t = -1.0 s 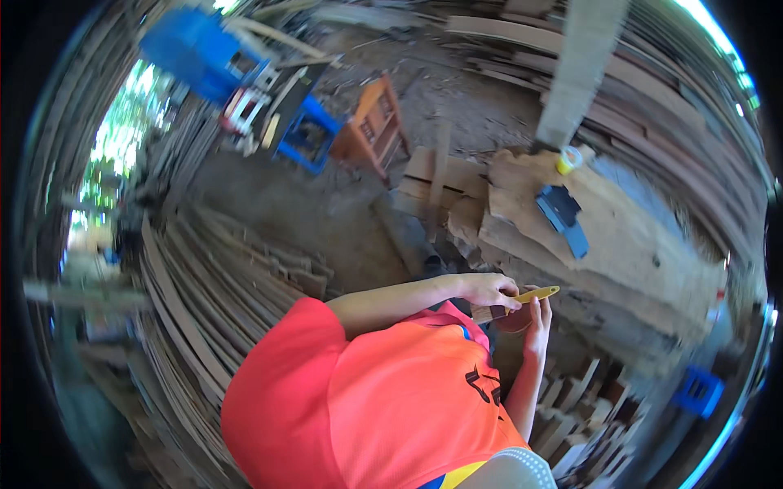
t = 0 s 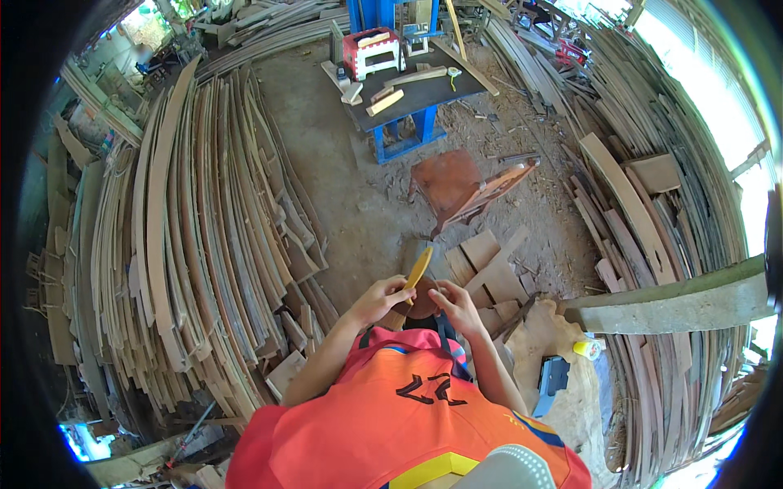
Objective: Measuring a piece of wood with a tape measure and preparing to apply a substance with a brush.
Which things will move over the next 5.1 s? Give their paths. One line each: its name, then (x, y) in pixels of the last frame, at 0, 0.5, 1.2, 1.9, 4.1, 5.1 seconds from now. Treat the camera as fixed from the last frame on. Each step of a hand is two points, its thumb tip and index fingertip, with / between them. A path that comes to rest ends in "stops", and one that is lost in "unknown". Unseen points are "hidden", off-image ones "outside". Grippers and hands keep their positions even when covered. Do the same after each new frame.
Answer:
yellow-handled paintbrush: (412, 279) (374, 201) (321, 133) (324, 100) (511, 464) outside
round brown sanding disc: (418, 300) (388, 205) (388, 93) (397, 80) hidden hidden
left hand: (412, 292)/(414, 299) (378, 203)/(382, 211) (321, 129)/(327, 133) (325, 99)/(324, 106) (509, 466)/(505, 460) outside
right hand: (431, 292)/(427, 288) (405, 218)/(404, 226) (395, 95)/(395, 105) (397, 92)/(404, 96) unknown

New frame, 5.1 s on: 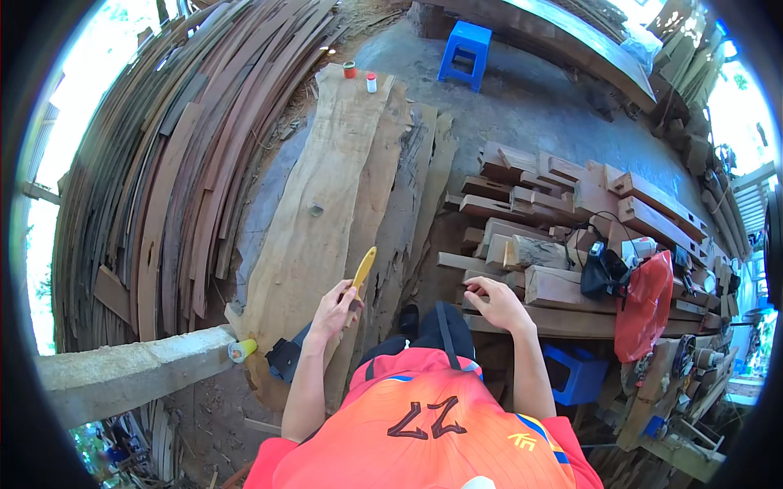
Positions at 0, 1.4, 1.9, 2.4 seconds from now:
yellow-handled paintbrush: (358, 281) (455, 103) (472, 39) (441, 9)
left hand: (351, 289)/(359, 290) (406, 94)/(404, 98) (403, 76)/(405, 80) (439, 6)/(444, 12)
right hand: (469, 298)/(469, 287) (476, 105)/(483, 109) (482, 41)/(490, 49) (452, 10)/(460, 19)

